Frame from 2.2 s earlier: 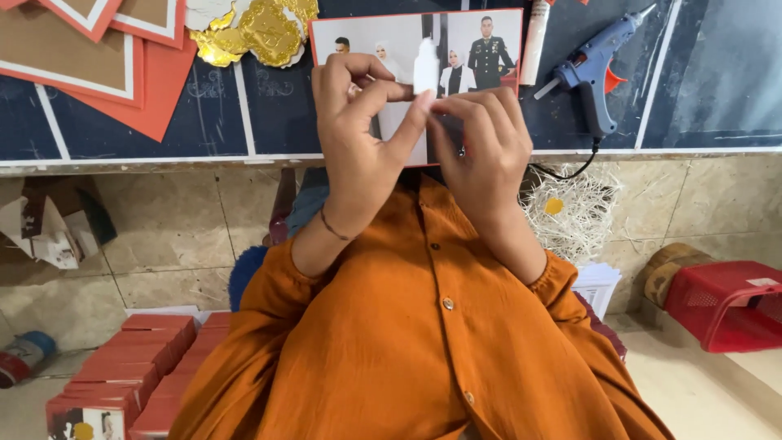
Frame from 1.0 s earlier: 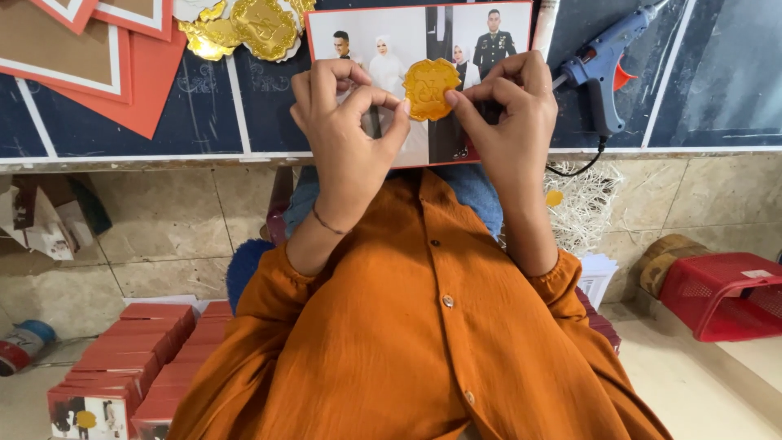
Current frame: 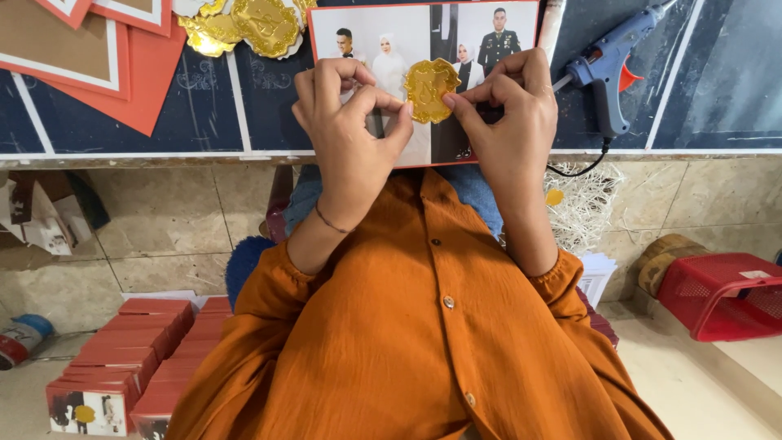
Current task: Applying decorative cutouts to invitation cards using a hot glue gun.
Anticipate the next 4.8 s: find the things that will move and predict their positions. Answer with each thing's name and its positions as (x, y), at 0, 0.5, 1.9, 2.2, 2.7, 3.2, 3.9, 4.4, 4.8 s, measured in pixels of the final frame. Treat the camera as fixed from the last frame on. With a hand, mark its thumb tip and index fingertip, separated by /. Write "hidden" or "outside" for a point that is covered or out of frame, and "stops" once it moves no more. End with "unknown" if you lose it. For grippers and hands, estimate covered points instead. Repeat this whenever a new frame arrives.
red-bordered wedding photo card: (423, 86) (423, 86) (423, 86) (422, 85) (432, 87) (454, 96) hidden hidden hidden
gold foil cutout: (431, 90) (430, 90) hidden hidden (440, 91) (454, 99) hidden hidden hidden
gold foil cutout: hidden hidden hidden hidden (261, 19) (249, 28) (372, 70) (452, 64) (484, 76)
gold foil cutout: hidden hidden hidden hidden hidden hidden (359, 122) (267, 54) (267, 54)
right hand: (447, 92)/(466, 97) (446, 92)/(468, 99) (533, 90)/(548, 80) (507, 107)/(526, 101) (515, 101)/(532, 104) (538, 115)/(540, 103) (417, 67)/(417, 50) (463, 73)/(480, 98) (495, 88)/(506, 107)

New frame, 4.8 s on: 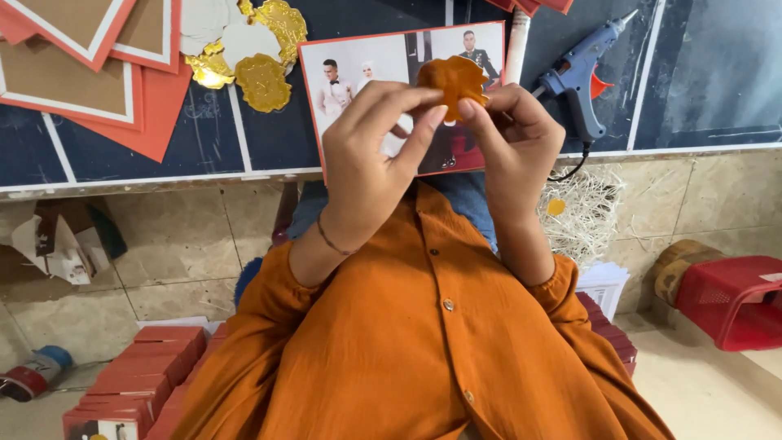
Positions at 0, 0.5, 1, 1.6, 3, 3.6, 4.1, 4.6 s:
blue hot glue gun: (578, 71) (578, 71) (619, 84) (507, 152) (504, 146) (502, 155) (591, 74) (576, 76)
gold foil cutout: (452, 88) (440, 97) (424, 99) (423, 105) (412, 100) (402, 88) (403, 91) (418, 90)
left hand: (438, 108)/(437, 94) (426, 101)/(423, 98) (411, 96)/(405, 102) (412, 102)/(407, 108) (398, 100)/(391, 105) (388, 90)/(380, 97) (384, 90)/(383, 86) (404, 100)/(395, 93)
right hand: (467, 99)/(479, 116) (527, 97)/(539, 81) (590, 127)/(610, 99) (483, 167)/(515, 177) (476, 148)/(522, 181) (479, 157)/(521, 183) (571, 104)/(609, 84) (412, 122)/(427, 113)

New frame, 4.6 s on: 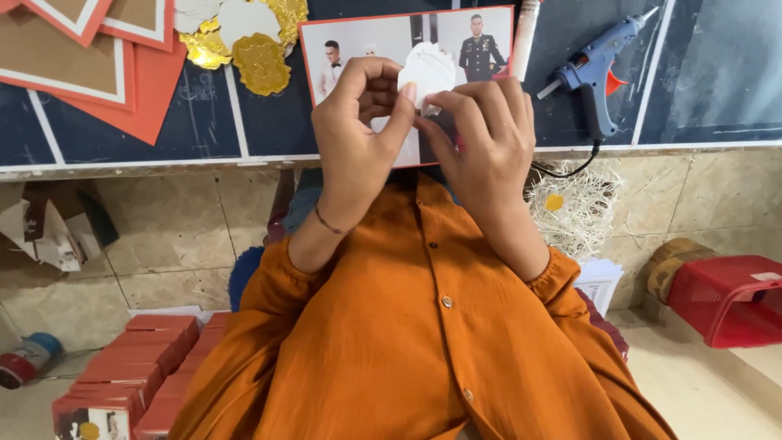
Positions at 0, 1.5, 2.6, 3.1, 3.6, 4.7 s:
red-bordered wedding photo card: (409, 89) (409, 89) (409, 89) (409, 89) (405, 91) (428, 101)
gold foil cutout: (426, 76) (417, 95) (416, 97) hidden hidden (433, 107)
gold foil cutout: (262, 64) (262, 64) (262, 64) (262, 64) (262, 64) (237, 64)
left hand: (411, 86)/(402, 78) (396, 96)/(382, 109) (404, 99)/(354, 94) (504, 98)/(496, 9) (512, 104)/(512, 1) (248, 60)/(217, 55)
right hand: (418, 109)/(434, 100) (434, 100)/(451, 112) (438, 104)/(440, 83) (521, 82)/(521, 73) (503, 93)/(519, 85) (508, 115)/(523, 113)

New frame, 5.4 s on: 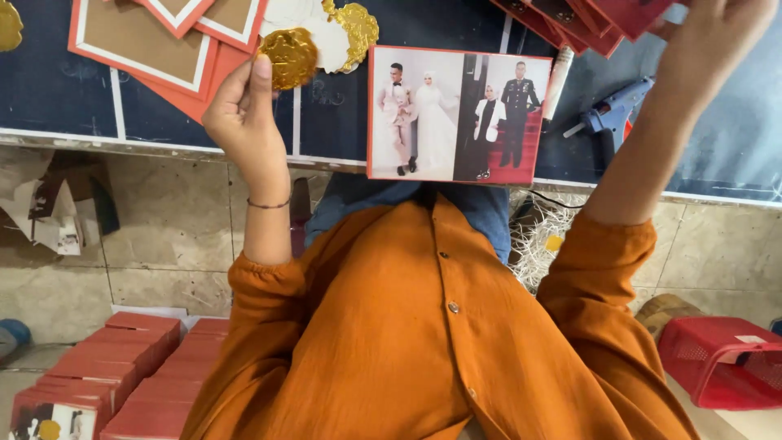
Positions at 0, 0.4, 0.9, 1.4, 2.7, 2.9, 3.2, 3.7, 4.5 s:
blue hot glue gun: (615, 112) (615, 112) (615, 112) (615, 112) (559, 162) (554, 162) (550, 163) (548, 173) (549, 162)
gold foil cutout: (287, 57) (374, 79) (508, 115) (521, 109) (495, 119) (496, 119) (490, 111) (481, 99) (479, 98)
left hand: (266, 64)/(269, 57) (351, 73)/(351, 71) (497, 131)/(496, 120) (510, 132)/(506, 118) (478, 120)/(473, 115) (479, 121)/(473, 116) (471, 114)/(467, 110) (460, 105)/(456, 98) (458, 104)/(451, 97)
right hand: outside (508, 88)/(491, 73) (515, 123)/(518, 137) (513, 142)/(508, 132) (539, 169)/(549, 182) (537, 166)/(550, 185) (530, 164)/(553, 197) (529, 177)/(557, 206) (526, 161)/(562, 203)

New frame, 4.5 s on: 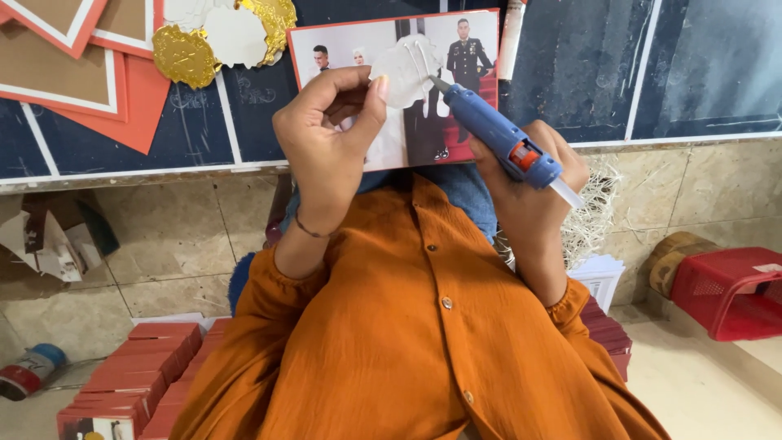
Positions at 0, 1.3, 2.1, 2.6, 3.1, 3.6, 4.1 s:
blue hot glue gun: (496, 132) (587, 60) stops
gold foil cutout: (404, 71) (411, 77) (409, 93) stops
left hand: (381, 82)/(374, 75) (405, 102)/(405, 99) (387, 100)/(374, 114) (384, 102)/(371, 115) (386, 103)/(372, 116) (384, 104)/(369, 119) (390, 73)/(344, 38)
right hand: (474, 133)/(522, 173) (428, 101)/(437, 103) (428, 99)/(436, 105) (425, 102)/(436, 110) (424, 103)/(438, 112) (425, 106)/(442, 115) (429, 97)/(413, 86)

